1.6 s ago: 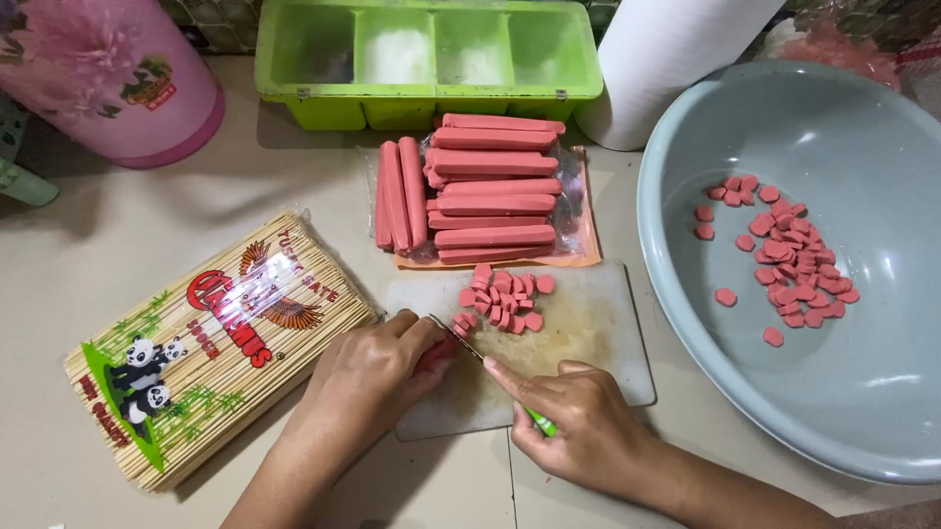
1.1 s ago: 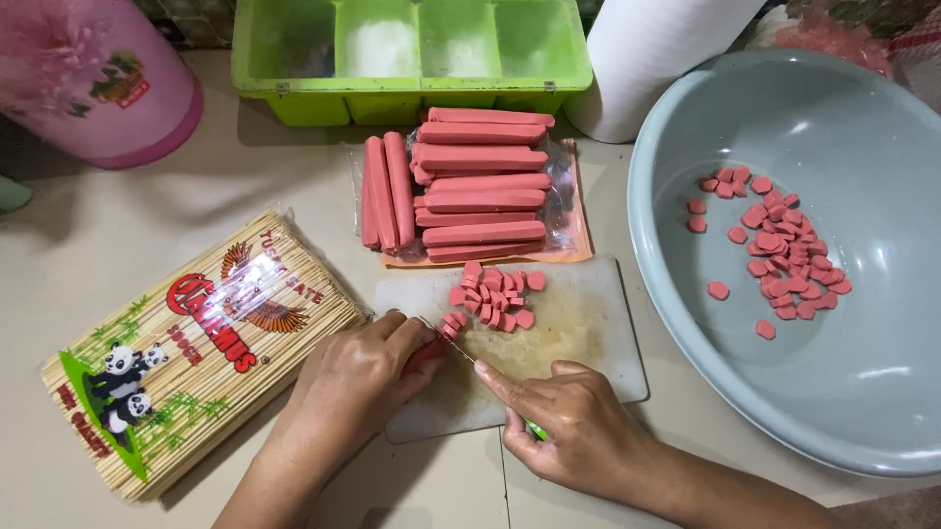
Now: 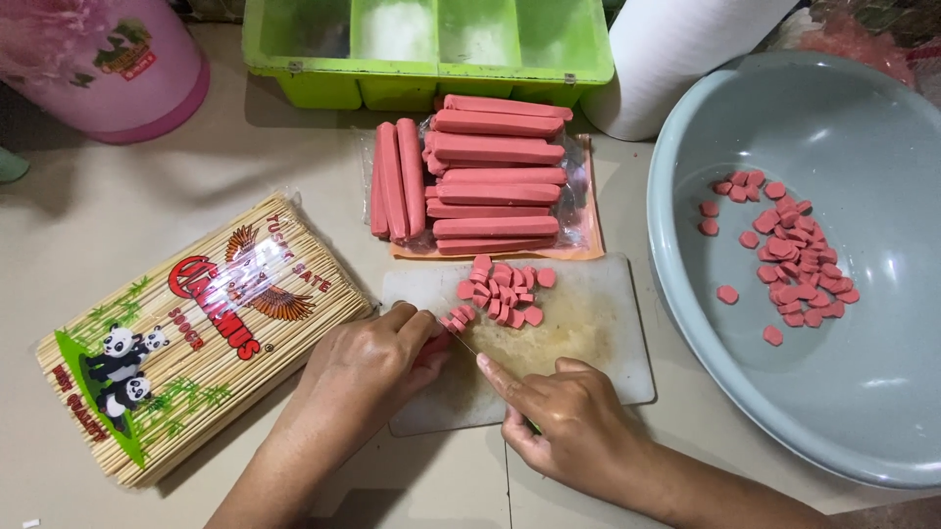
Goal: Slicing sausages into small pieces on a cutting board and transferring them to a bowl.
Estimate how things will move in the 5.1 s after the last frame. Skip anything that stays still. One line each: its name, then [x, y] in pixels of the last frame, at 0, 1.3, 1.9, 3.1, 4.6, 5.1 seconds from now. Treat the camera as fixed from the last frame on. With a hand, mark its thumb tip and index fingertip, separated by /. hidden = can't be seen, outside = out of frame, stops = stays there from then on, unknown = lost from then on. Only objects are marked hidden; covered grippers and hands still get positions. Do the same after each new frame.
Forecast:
green-handled knife: [513, 398] [531, 392] [528, 405] [547, 370] [517, 393] [527, 375]
bunch of pink sausages: [434, 347] [434, 339] [404, 321] [423, 339] [433, 343] [429, 333]
left hand: [439, 357]/[422, 337] [440, 348]/[437, 324] [420, 318]/[403, 313] [434, 343]/[417, 334] [443, 351]/[438, 332] [433, 353]/[417, 328]
right hand: [516, 401]/[481, 357] [540, 399]/[510, 351] [532, 408]/[498, 363] [550, 380]/[520, 332] [521, 402]/[488, 356] [533, 390]/[502, 334]

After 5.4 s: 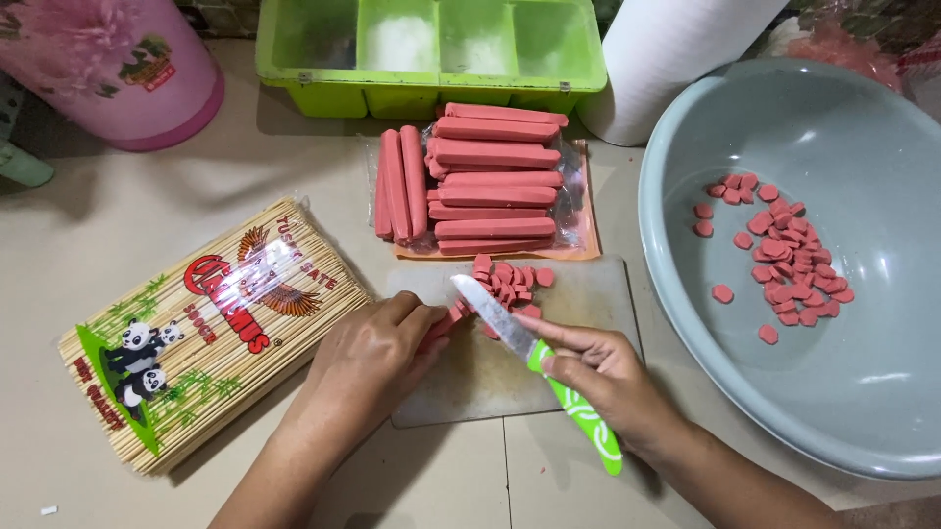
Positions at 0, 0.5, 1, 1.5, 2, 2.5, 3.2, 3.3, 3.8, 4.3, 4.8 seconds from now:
green-handled knife: [538, 356] [520, 388] [519, 394] [518, 389] [515, 384] [520, 380] [518, 392] [518, 392] [515, 396] [512, 388] [503, 379]
right hand: [537, 364]/[519, 319] [524, 396]/[494, 347] [521, 395]/[492, 352] [523, 393]/[493, 348] [525, 384]/[485, 339] [523, 391]/[488, 342] [522, 399]/[490, 349] [522, 400]/[487, 349] [520, 400]/[487, 352] [519, 393]/[481, 344] [507, 386]/[472, 339]

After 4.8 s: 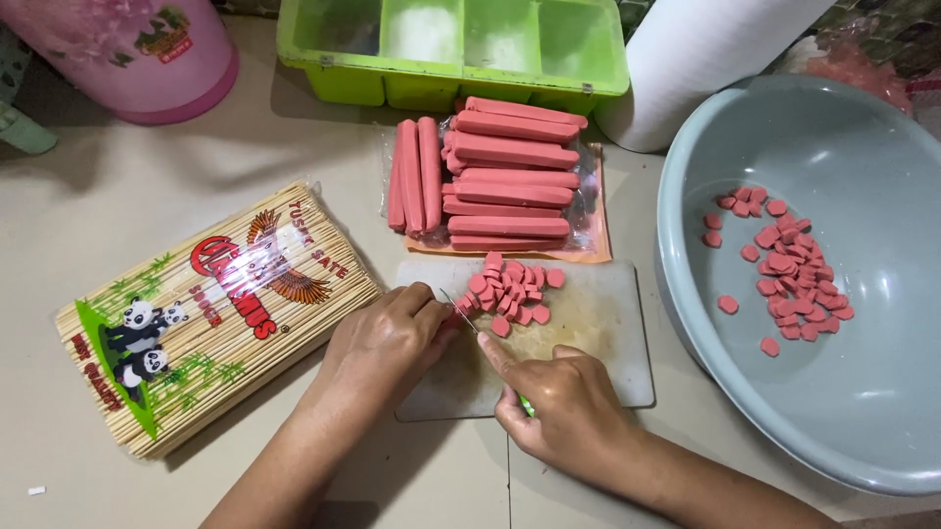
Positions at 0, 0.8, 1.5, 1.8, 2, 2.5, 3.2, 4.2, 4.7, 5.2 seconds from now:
green-handled knife: [510, 378] [517, 385] [514, 403] [515, 404] [513, 404] [505, 387] [499, 379] [519, 393] [514, 396] [510, 395]
left hand: [451, 322]/[429, 326] [450, 327]/[441, 319] [446, 330]/[425, 335] [447, 332]/[425, 334] [446, 330]/[426, 336] [446, 329]/[426, 338] [446, 333]/[428, 328] [449, 334]/[430, 329] [442, 340]/[429, 328] [441, 341]/[428, 329]
right hand: [513, 385]/[482, 336] [524, 401]/[498, 346] [516, 410]/[487, 358] [518, 407]/[487, 356] [518, 410]/[487, 356] [511, 391]/[476, 343] [505, 386]/[470, 335] [523, 400]/[494, 347] [516, 401]/[485, 350] [514, 398]/[481, 349]

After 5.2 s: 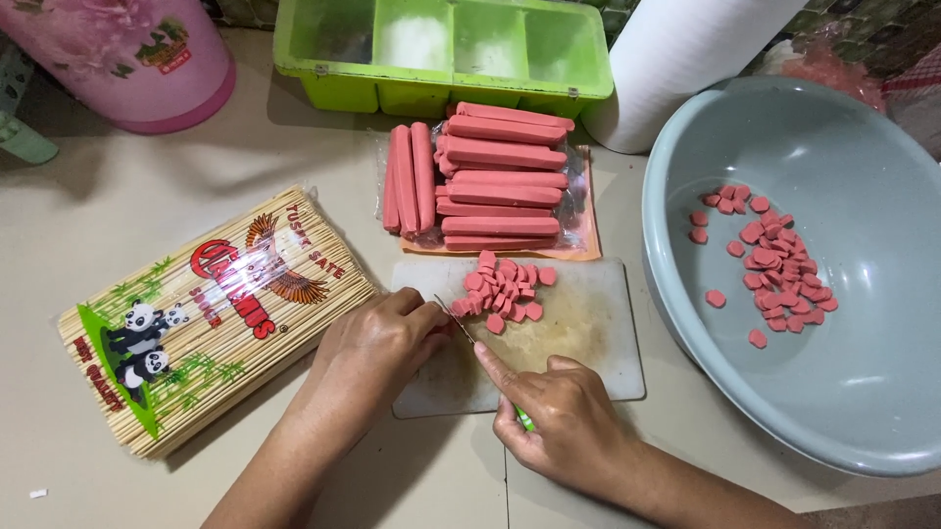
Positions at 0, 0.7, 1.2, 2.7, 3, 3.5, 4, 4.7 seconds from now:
green-handled knife: [506, 389] [497, 378] [504, 387] [507, 394] [509, 396] [502, 386] [494, 378] [529, 389]
right hand: [510, 393]/[477, 344] [502, 391]/[468, 337] [510, 400]/[476, 345] [510, 397]/[478, 349] [515, 401]/[480, 353] [509, 394]/[471, 345] [499, 384]/[462, 335] [532, 399]/[497, 346]

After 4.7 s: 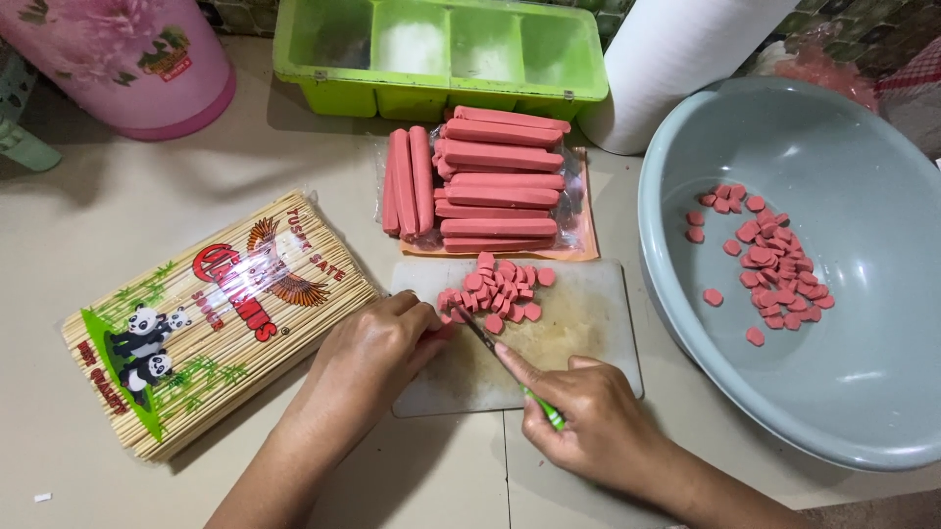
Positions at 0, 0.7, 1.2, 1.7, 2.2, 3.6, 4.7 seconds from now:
green-handled knife: [528, 388] [520, 402] [507, 384] [498, 379] [525, 373] [511, 403] [494, 393]
right hand: [531, 398]/[495, 346] [527, 404]/[488, 357] [517, 393]/[473, 346] [509, 386]/[464, 341] [532, 386]/[494, 337] [514, 408]/[480, 358] [498, 406]/[461, 354]

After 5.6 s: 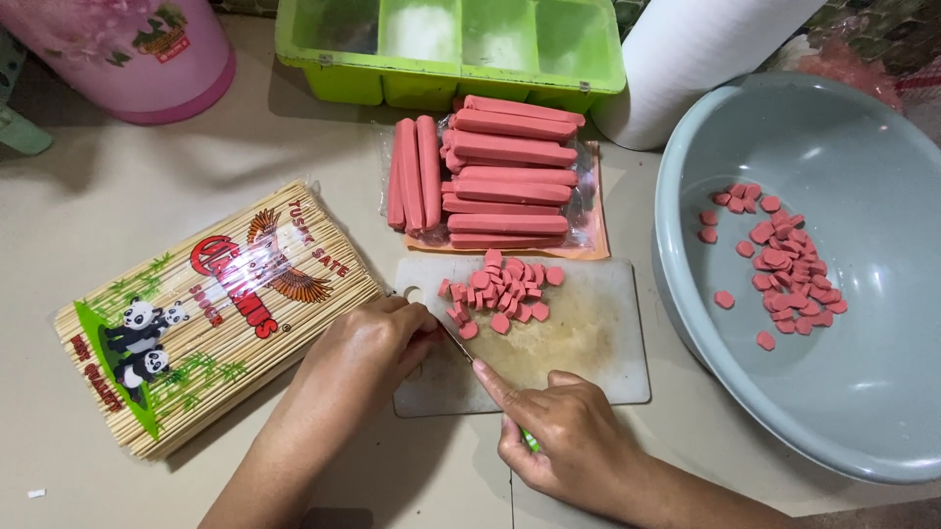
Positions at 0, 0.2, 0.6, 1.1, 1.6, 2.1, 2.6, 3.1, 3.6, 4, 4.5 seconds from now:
green-handled knife: [507, 410] [504, 401] [500, 395] [485, 380] [513, 376] [515, 395] [508, 400] [490, 384] [514, 391] [509, 396] [507, 399]
right hand: [513, 414]/[475, 363] [511, 406]/[471, 357] [504, 404]/[467, 352] [488, 391]/[452, 340] [514, 387]/[488, 330] [512, 404]/[485, 349] [513, 409]/[478, 354] [496, 396]/[461, 344] [517, 401]/[483, 346] stops

